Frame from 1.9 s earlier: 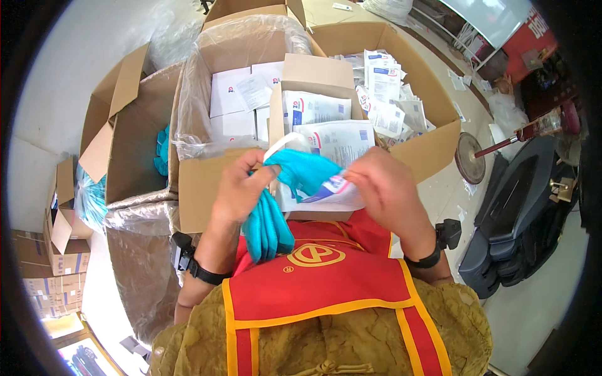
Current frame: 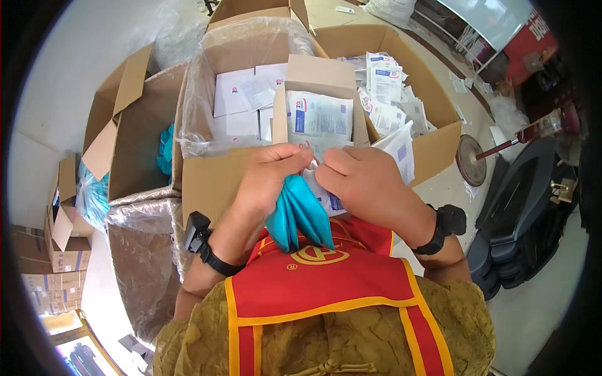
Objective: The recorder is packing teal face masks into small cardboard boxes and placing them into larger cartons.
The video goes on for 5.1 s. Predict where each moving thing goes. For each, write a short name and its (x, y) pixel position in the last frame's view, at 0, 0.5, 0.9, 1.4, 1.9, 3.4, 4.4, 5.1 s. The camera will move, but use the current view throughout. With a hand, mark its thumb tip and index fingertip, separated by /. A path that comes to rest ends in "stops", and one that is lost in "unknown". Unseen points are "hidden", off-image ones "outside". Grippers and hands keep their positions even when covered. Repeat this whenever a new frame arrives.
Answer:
stack of teal face masks: (298, 214) (273, 181) (292, 178) (299, 179) (286, 183) (243, 210) (267, 209) (282, 222)
white printed mask packet: (362, 174) (366, 186) (357, 159) (374, 212) (359, 199) (418, 175) (387, 86) (387, 86)
white printed mask packet: (322, 147) (322, 147) (322, 147) (322, 147) (322, 147) (322, 147) (331, 154) (337, 180)
single teal face mask: hidden (356, 186) (351, 183) (346, 180) (341, 176) (277, 134) hidden hidden
left hand: (305, 147)/(309, 156) (277, 123)/(277, 133) (286, 116)/(284, 127) (282, 117)/(283, 132) (287, 126)/(281, 138) (247, 155)/(249, 152) (264, 140)/(272, 148) (299, 178)/(305, 164)
right hand: (333, 184)/(333, 179) (372, 225)/(372, 220) (348, 111)/(344, 101) (358, 176)/(352, 145) (364, 201)/(358, 193) (433, 150)/(428, 140) (350, 142)/(351, 133) (354, 165)/(356, 159)

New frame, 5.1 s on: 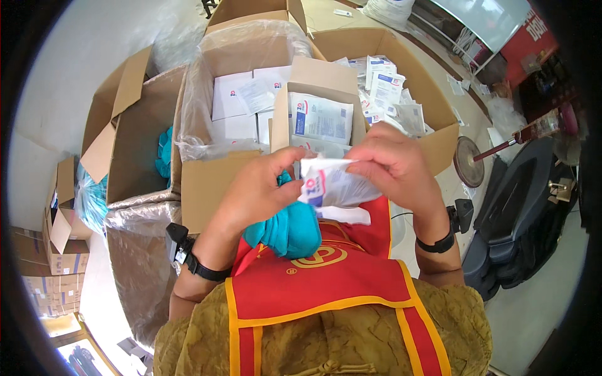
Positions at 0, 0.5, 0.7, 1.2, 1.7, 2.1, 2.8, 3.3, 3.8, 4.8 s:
stack of teal face masks: (282, 226) (269, 203) (275, 198) (274, 182) (279, 184) (278, 209) (274, 227) (269, 229) (261, 218) (286, 218)
white printed mask packet: (337, 183) (432, 82) (395, 85) (383, 88) stops
single teal face mask: hidden (302, 130) (311, 130) (345, 126) (284, 148) hidden hidden hidden hidden hidden
left hand: (300, 181)/(305, 167) (267, 151)/(266, 158) (275, 148)/(271, 157) (239, 121)/(252, 124) (237, 123)/(257, 127) (239, 153)/(263, 166) (237, 188)/(255, 201) (235, 189)/(254, 199) (219, 181)/(241, 188) (237, 190)/(261, 179)
right hand: (354, 169)/(356, 163) (452, 78)/(451, 78) (416, 62)/(416, 46) (366, 133)/(370, 128) (296, 175)/(286, 145) (290, 204)/(276, 170) (295, 222)/(280, 199) (285, 248)/(274, 211) (263, 219)/(248, 191) (307, 211)/(280, 184)

